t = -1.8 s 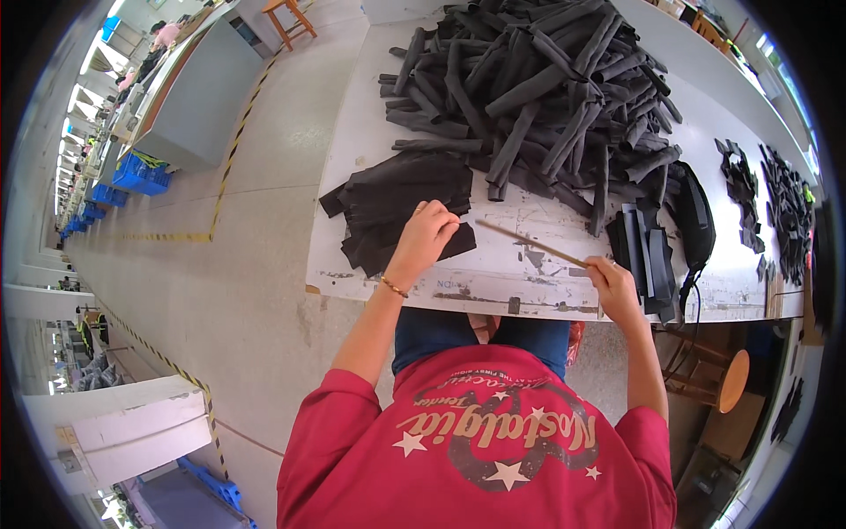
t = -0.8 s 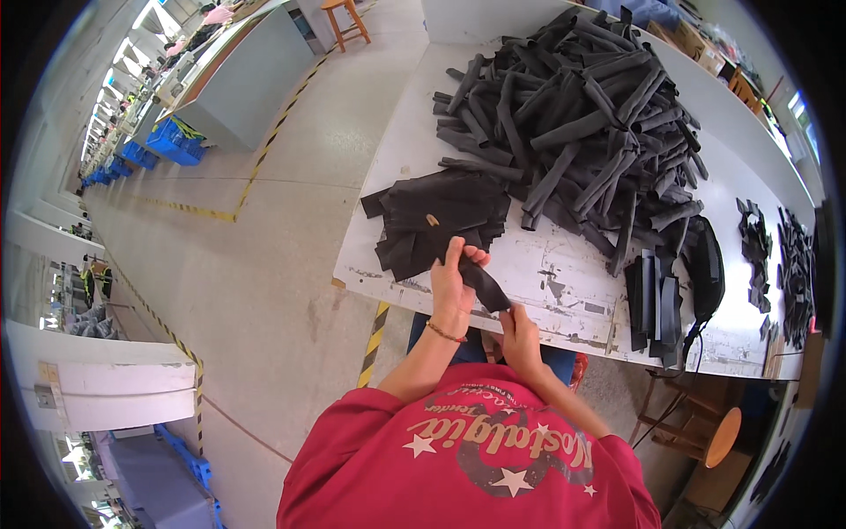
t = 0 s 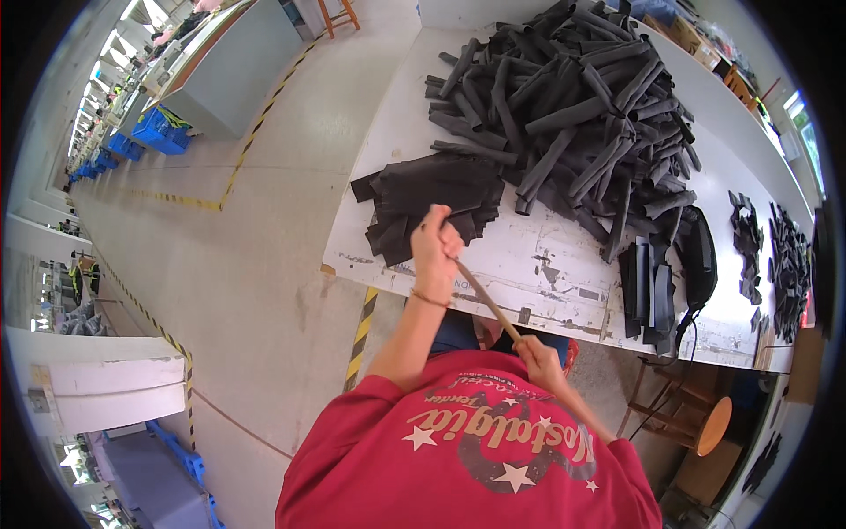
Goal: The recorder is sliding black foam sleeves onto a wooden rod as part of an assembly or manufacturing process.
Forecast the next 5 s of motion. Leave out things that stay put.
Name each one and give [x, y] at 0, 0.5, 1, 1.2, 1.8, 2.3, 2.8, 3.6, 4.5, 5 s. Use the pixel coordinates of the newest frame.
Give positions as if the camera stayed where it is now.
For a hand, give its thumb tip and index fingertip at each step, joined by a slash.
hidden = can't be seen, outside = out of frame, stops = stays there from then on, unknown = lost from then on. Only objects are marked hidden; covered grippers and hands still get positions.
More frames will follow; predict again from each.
wooden rod: [484, 296] [504, 212] [577, 131] [567, 89] [539, 195] [534, 241] [521, 247] [476, 276] [562, 240] [533, 196]
black foam sleeve: [444, 229] [494, 259] [535, 239] [516, 201] [531, 117] stops
black foam sleeve: hidden hidden hidden hidden hidden [448, 204] [479, 227] [459, 240] [547, 248] [533, 271]
left hand: [435, 208]/[448, 214] [448, 208]/[457, 212] [523, 289]/[524, 310] [504, 294]/[504, 315] [457, 196]/[454, 189] [455, 195]/[454, 191] [503, 240]/[507, 233] [452, 207]/[458, 208] [479, 243]/[477, 236] [542, 273]/[543, 228]
right hand: [525, 346]/[522, 345] [512, 282]/[517, 274] [552, 199]/[553, 213] [545, 156]/[547, 175] [575, 243]/[574, 238] [575, 281]/[575, 274] [540, 265]/[539, 259] [495, 315]/[496, 314] [553, 302]/[565, 293] [548, 261]/[543, 266]

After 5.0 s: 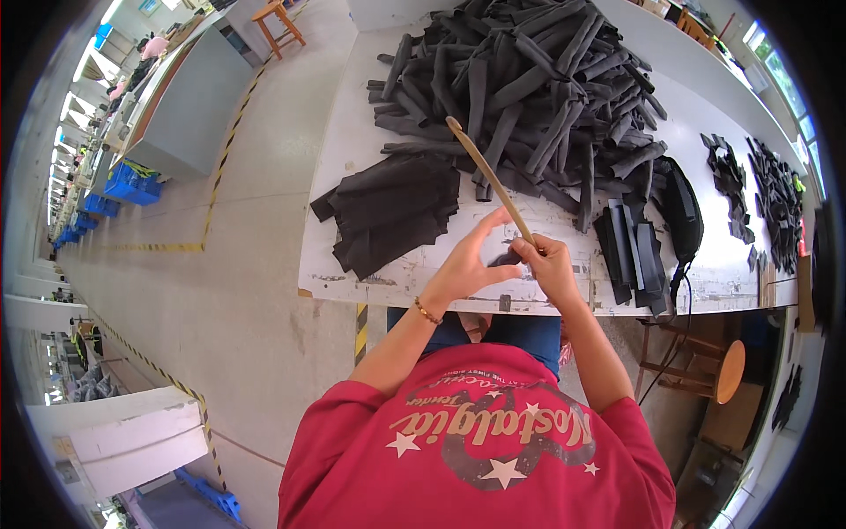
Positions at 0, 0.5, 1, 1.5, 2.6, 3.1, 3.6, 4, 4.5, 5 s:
wooden rod: [492, 183] [574, 96] [500, 94] [480, 148] [497, 197] [480, 221] [419, 225] [455, 273] [500, 315] [452, 184]
black foam sleeve: [506, 258] [523, 229] [495, 225] [472, 246] [510, 127] stops
black foam sleeve: hidden hidden hidden hidden [406, 200] [424, 210] [418, 228] [432, 250] [420, 247] [451, 251]
left hand: [513, 259]/[505, 214] [514, 272]/[520, 289] [481, 215]/[482, 211] [452, 199]/[462, 203] [415, 194]/[411, 191] [448, 210]/[447, 207] [404, 211]/[415, 207] [407, 207]/[417, 208] [366, 200]/[388, 200] [411, 215]/[423, 214]
right hand: [518, 245]/[516, 251] [548, 174]/[539, 183] [515, 177]/[512, 197] [484, 231]/[491, 238] [553, 219]/[550, 211] [523, 239]/[520, 232] [463, 261]/[464, 255] [485, 308]/[487, 307] [546, 345]/[544, 344] [475, 241]/[478, 240]

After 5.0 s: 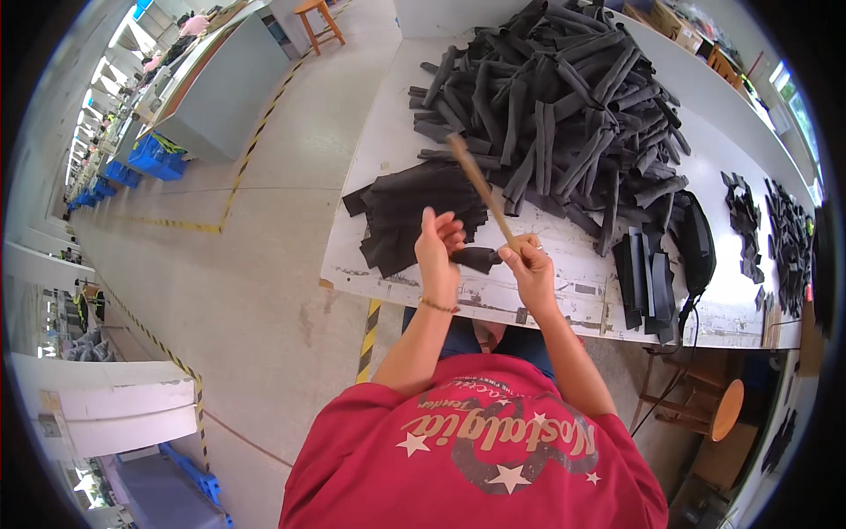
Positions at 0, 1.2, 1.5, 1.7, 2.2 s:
wooden rod: [484, 193] [540, 159] [522, 169] [536, 174] [523, 181]
black foam sleeve: [476, 258] [506, 246] [501, 254] [502, 255] [497, 263]
left hand: [440, 219]/[452, 220] [493, 215]/[494, 213] [470, 200]/[478, 209] [458, 194]/[465, 204] [423, 189]/[436, 195]
right hand: [501, 251]/[503, 250] [511, 223]/[512, 229] [503, 233]/[500, 237] [509, 233]/[506, 236] [502, 240]/[500, 244]

